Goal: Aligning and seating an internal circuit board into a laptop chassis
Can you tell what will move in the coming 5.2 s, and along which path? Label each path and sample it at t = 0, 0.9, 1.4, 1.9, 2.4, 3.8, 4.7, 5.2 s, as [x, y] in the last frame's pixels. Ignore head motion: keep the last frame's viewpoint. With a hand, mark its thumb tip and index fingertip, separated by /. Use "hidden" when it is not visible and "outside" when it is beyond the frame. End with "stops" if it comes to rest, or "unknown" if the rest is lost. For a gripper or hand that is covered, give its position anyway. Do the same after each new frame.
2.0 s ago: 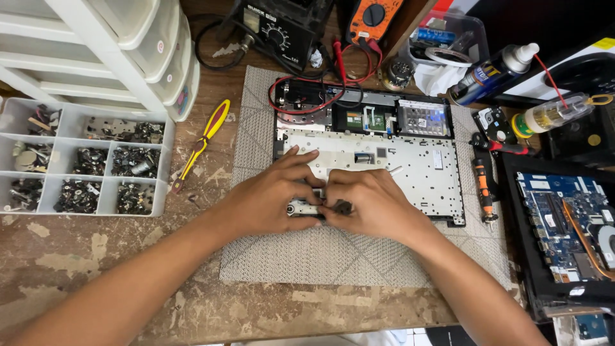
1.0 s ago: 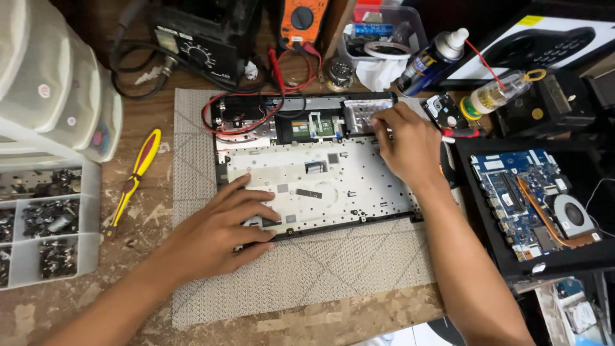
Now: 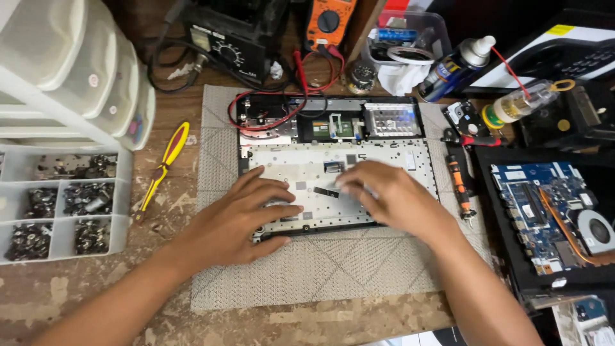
left hand: [285, 241]/[298, 219] [288, 244]/[300, 230] [298, 242]/[299, 233] [297, 242]/[301, 227] [298, 243]/[300, 228] [296, 243]/[299, 228] [292, 242]/[297, 232] [287, 243]/[294, 240]
right hand: [352, 191]/[338, 186] [338, 221]/[337, 224] [341, 219]/[340, 228] [346, 217]/[343, 226] [342, 221]/[337, 230] [349, 221]/[322, 229] [375, 178]/[348, 174] [399, 134]/[391, 127]

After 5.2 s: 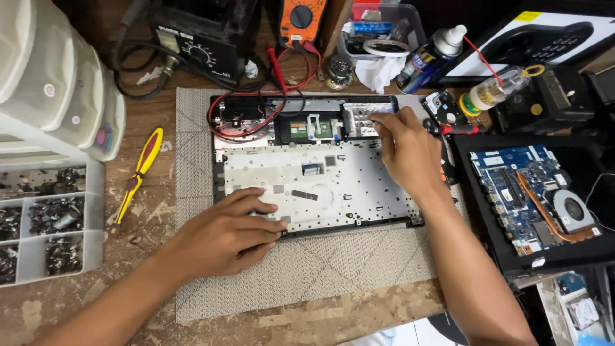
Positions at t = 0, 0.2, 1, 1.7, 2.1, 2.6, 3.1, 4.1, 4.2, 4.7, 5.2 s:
small blue-handled screwdriver: hidden hidden [351, 167] [328, 215] hidden hidden hidden [335, 213] [334, 215] [324, 219] [357, 191]
left hand: [273, 244]/[280, 240] [270, 248]/[275, 247] [276, 251]/[280, 238] [279, 255]/[285, 234] [279, 254]/[284, 238] [280, 252]/[286, 233] [280, 253]/[285, 234] [284, 249]/[292, 231] [284, 249]/[290, 228] [285, 249]/[286, 237] [284, 249]/[283, 237]
right hand: [378, 127]/[370, 120] [381, 126]/[371, 120] [345, 184]/[336, 170] [325, 227]/[316, 237] [335, 227]/[324, 239] [319, 229]/[313, 240] [317, 231]/[314, 240] [318, 226]/[310, 225] [320, 227]/[314, 229] [315, 231]/[319, 240] [313, 230]/[315, 234]

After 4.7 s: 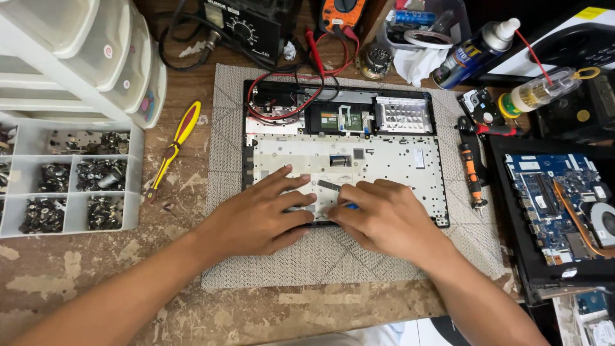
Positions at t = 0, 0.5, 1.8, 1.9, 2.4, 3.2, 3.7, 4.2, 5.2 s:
small blue-handled screwdriver: [352, 206] [388, 182] [384, 171] [380, 173] [386, 177] [378, 174] [384, 177] [388, 183] [395, 182]
left hand: [309, 232]/[311, 220] [309, 232]/[308, 220] [309, 233]/[310, 217] [308, 232]/[310, 216] [308, 232]/[307, 218] [310, 235]/[301, 224] stops
right hand: [342, 217]/[345, 226] [339, 216]/[340, 220] [330, 215]/[331, 215] [331, 216]/[330, 221] [345, 214]/[329, 221] [345, 211]/[320, 217] [340, 209]/[319, 211] [331, 217]/[326, 217] [332, 211]/[328, 213]

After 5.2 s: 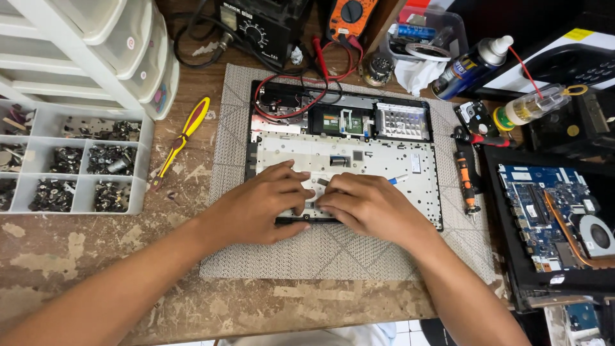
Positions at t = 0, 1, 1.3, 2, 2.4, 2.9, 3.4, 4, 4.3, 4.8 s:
left hand: [308, 230]/[295, 219] [307, 230]/[299, 219] [305, 228]/[295, 220] [305, 229]/[285, 231] [304, 233]/[318, 216] [310, 233]/[315, 209] [307, 230]/[306, 220] [311, 231]/[310, 217] [311, 230]/[313, 215] [310, 230]/[313, 211]
right hand: [329, 208]/[326, 210] [329, 207]/[324, 206] [380, 145]/[387, 144] [389, 155]/[395, 144] [349, 203]/[341, 202] [342, 216]/[332, 210] [348, 213]/[342, 220] [345, 211]/[338, 219] [348, 208]/[344, 220] [346, 209]/[345, 219]

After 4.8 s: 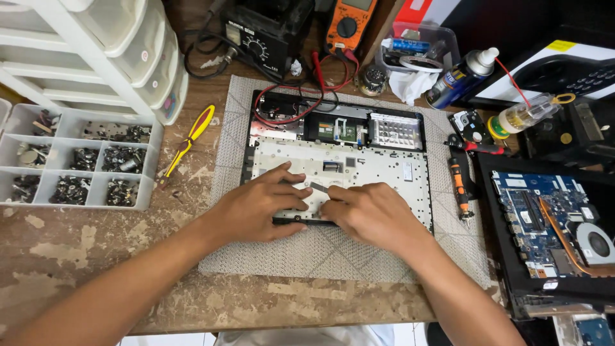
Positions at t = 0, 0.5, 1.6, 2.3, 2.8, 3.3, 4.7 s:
right hand: [339, 210]/[338, 220] [338, 217]/[334, 221] [340, 209]/[336, 221] [346, 214]/[334, 222] [345, 210]/[338, 222] [335, 218]/[331, 224] [388, 142]/[401, 145]

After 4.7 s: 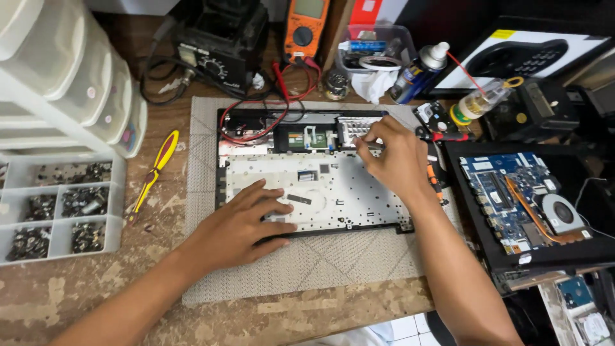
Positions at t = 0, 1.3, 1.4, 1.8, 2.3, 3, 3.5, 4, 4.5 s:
open laptop chassis with silver plate: [309, 171] [303, 172] [299, 171] [292, 167] stops
left hand: [287, 244]/[291, 232] [273, 244]/[286, 236] [271, 246]/[282, 238] [262, 242]/[273, 232] [277, 246]/[278, 217] [275, 232]/[275, 223] [270, 243]/[278, 226] stops
right hand: [358, 143]/[370, 144] [361, 143]/[368, 141] [359, 144]/[365, 142] [339, 174]/[330, 168] [315, 215]/[303, 221] [302, 223]/[306, 225] [305, 217]/[304, 222] [310, 214]/[312, 222] [304, 221]/[307, 226]

